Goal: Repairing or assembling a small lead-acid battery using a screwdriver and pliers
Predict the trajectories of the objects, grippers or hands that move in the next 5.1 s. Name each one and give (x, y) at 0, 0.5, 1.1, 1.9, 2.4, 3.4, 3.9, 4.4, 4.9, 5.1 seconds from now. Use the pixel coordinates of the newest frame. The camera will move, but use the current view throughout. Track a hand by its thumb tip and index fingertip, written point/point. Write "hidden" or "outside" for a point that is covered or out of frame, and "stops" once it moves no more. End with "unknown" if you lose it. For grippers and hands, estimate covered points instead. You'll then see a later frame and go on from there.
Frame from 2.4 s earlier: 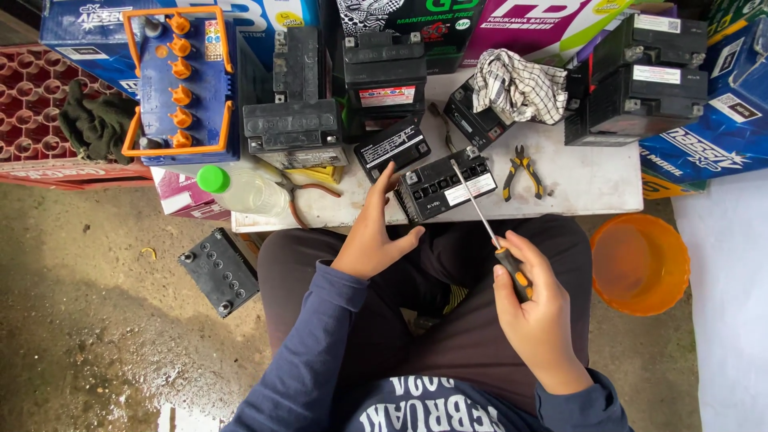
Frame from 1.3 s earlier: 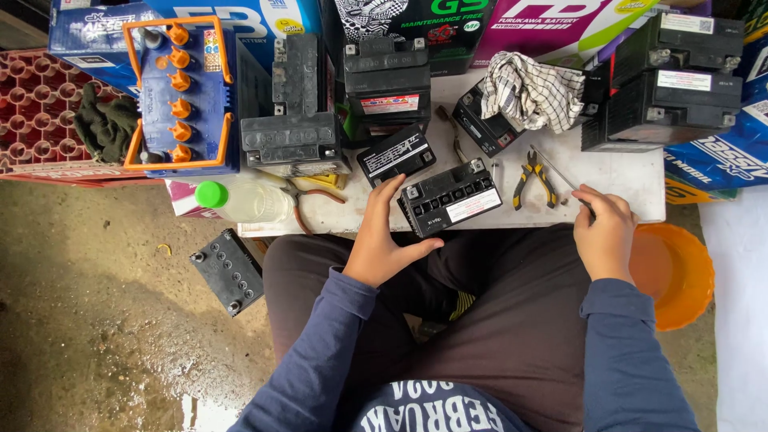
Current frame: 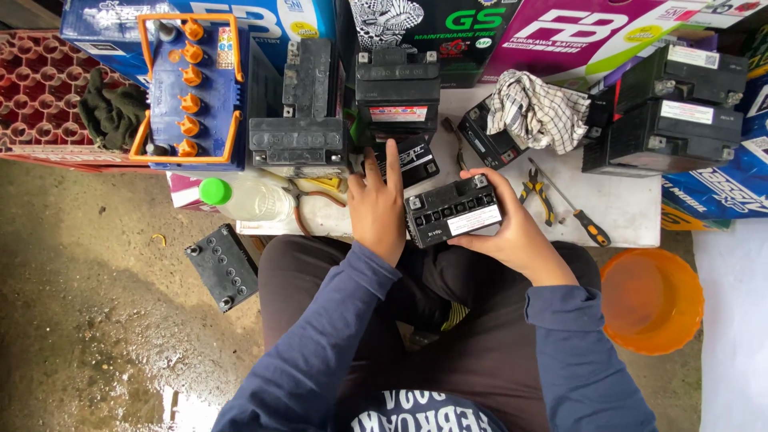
thin metal pin: hidden hidden hidden hidden hidden hidden hidden hidden (363, 192) (352, 215)
left hand: (383, 184)/(387, 141) (396, 207)/(384, 153) (369, 218)/(358, 174) (375, 197)/(359, 166) (368, 194)/(358, 169) (364, 193)/(355, 189) (367, 188)/(355, 187) (368, 188)/(362, 181) (360, 206)/(355, 202) (348, 231)/(340, 226)
right hand: (451, 245)/(474, 169) (453, 247)/(471, 175) (460, 245)/(510, 166) (450, 252)/(500, 188) (455, 249)/(500, 188) (447, 253)/(478, 167) (449, 250)/(476, 170) (449, 247)/(475, 166) (450, 249)/(476, 168) (448, 250)/(473, 172)

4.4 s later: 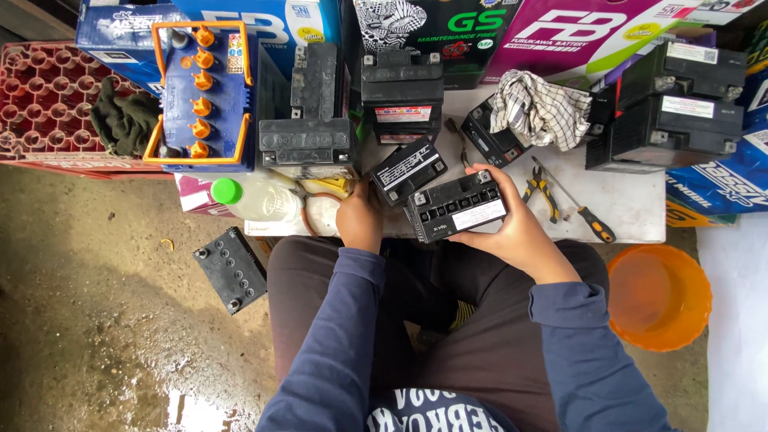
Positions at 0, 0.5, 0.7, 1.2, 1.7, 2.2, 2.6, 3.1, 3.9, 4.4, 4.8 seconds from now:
small black battery with open cells and white label: (456, 206) (458, 207) (456, 207) (460, 208) (459, 207) (462, 208) (489, 197) (485, 211) (459, 209) stops
thin metal pin: hidden (368, 191) (358, 213) (368, 195) hidden hidden hidden hidden hidden hidden hidden
left hand: (373, 187)/(367, 181) (366, 205)/(361, 201) (354, 229)/(347, 225) (376, 195)/(369, 183) (386, 180)/(388, 169) (414, 246)/(406, 176) (436, 240)/(416, 191) (447, 240)/(412, 184) (455, 241)/(438, 177) stops
right hand: (453, 241)/(477, 162) (455, 243)/(478, 164) (453, 243)/(475, 168) (451, 245)/(474, 175) (453, 243)/(478, 176) (454, 243)/(480, 176) (477, 229)/(520, 172) (471, 245)/(511, 185) (591, 234)/(620, 210) (566, 227)/(574, 209) (545, 208)/(550, 189)

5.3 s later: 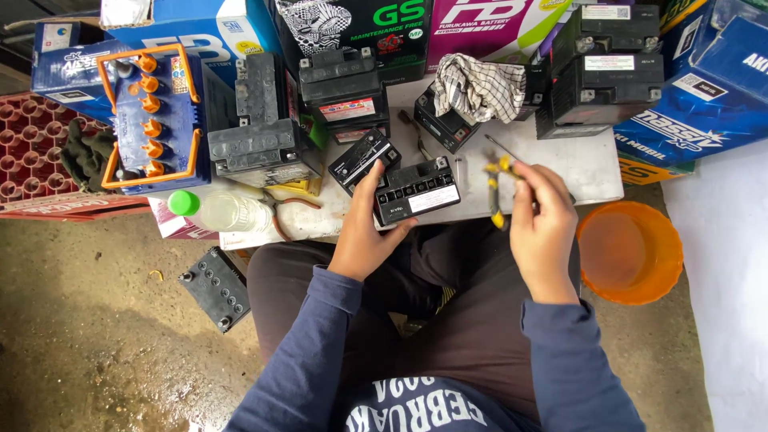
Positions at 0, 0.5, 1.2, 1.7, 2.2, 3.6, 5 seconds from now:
pliers with yellow and black handles: (502, 184) (402, 222) (393, 209) (385, 201) (378, 200) (375, 189) (383, 189)
left hand: (414, 220)/(376, 159) (410, 254)/(399, 226) (397, 237)/(391, 219) (396, 235)/(387, 216) (395, 234)/(386, 215) (386, 221)/(362, 183) (389, 221)/(364, 183)
right hand: (524, 181)/(517, 162) (428, 213)/(410, 200) (415, 201)/(412, 188) (407, 190)/(401, 175) (399, 185)/(391, 173) (390, 221)/(397, 142) (402, 210)/(408, 155)

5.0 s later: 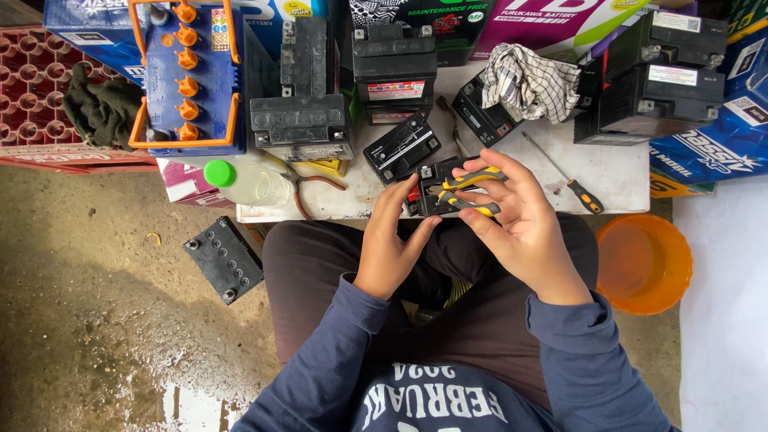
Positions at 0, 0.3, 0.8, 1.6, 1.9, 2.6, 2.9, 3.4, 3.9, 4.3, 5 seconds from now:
pliers with yellow and black handles: (466, 192) (469, 191) (484, 190) (499, 193) (484, 200) (486, 200) (492, 199) (581, 225) (601, 222) (605, 215) (535, 168)
left hand: (437, 218)/(416, 176) (437, 219)/(415, 176) (436, 210)/(426, 175) (419, 198)/(422, 183) (420, 200)/(423, 184) (395, 183)/(398, 163) (395, 186)/(398, 169) (503, 236)/(504, 221) (569, 210)/(556, 199) (552, 213)/(544, 188) (454, 204)/(454, 178)
right hand: (466, 212)/(482, 155) (471, 207)/(487, 155) (491, 204)/(512, 152) (499, 217)/(539, 151) (475, 232)/(509, 160) (476, 232)/(509, 161) (483, 232)/(519, 162) (565, 216)/(593, 185) (554, 209)/(566, 196) (565, 200)/(576, 194) (522, 171)/(529, 169)

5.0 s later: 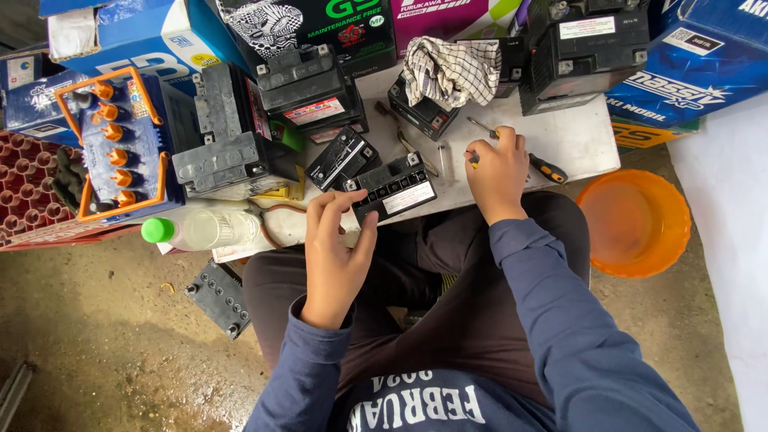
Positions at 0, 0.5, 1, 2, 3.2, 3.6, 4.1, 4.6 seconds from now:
pliers with yellow and black handles: (484, 152) (482, 153) (481, 154) (490, 165) (491, 164) (428, 200) (381, 211) (372, 205)
left hand: (371, 216)/(361, 191) (375, 215)/(365, 191) (374, 216)/(364, 191) (373, 219)/(359, 190) (374, 220)/(349, 186) (373, 220)/(335, 171) stops
right hand: (472, 157)/(476, 154) (471, 163)/(473, 162) (470, 165)/(473, 162) (477, 184)/(474, 170) (466, 173)/(522, 112) (411, 239)/(461, 145) (373, 248)/(387, 164) (365, 244)/(367, 146)

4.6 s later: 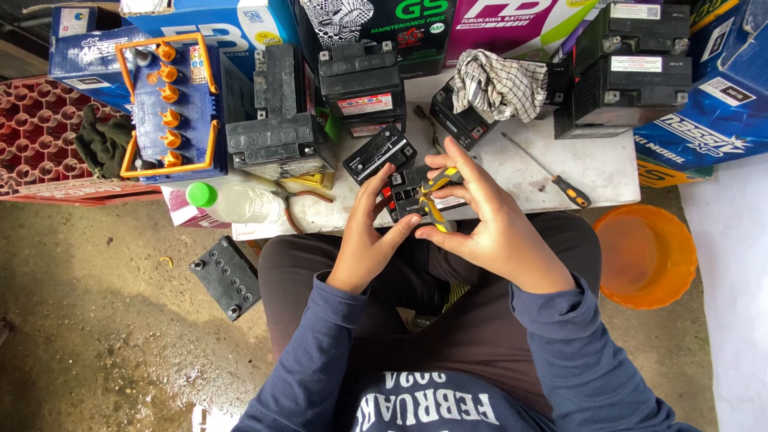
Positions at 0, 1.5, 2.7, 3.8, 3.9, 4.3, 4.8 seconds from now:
pliers with yellow and black handles: (438, 197) (434, 187) (431, 191) (445, 187) (446, 187) (453, 188) (466, 185)
left hand: (416, 218)/(391, 166) (417, 217)/(390, 166) (414, 218)/(390, 168) (417, 221)/(395, 173) (416, 221)/(397, 174) (419, 221)/(400, 173) (418, 202)/(419, 182)
right hand: (421, 234)/(446, 139) (413, 219)/(442, 130) (422, 225)/(430, 131) (437, 210)/(451, 143) (439, 210)/(451, 147) (445, 206)/(470, 150) (469, 193)/(493, 146)

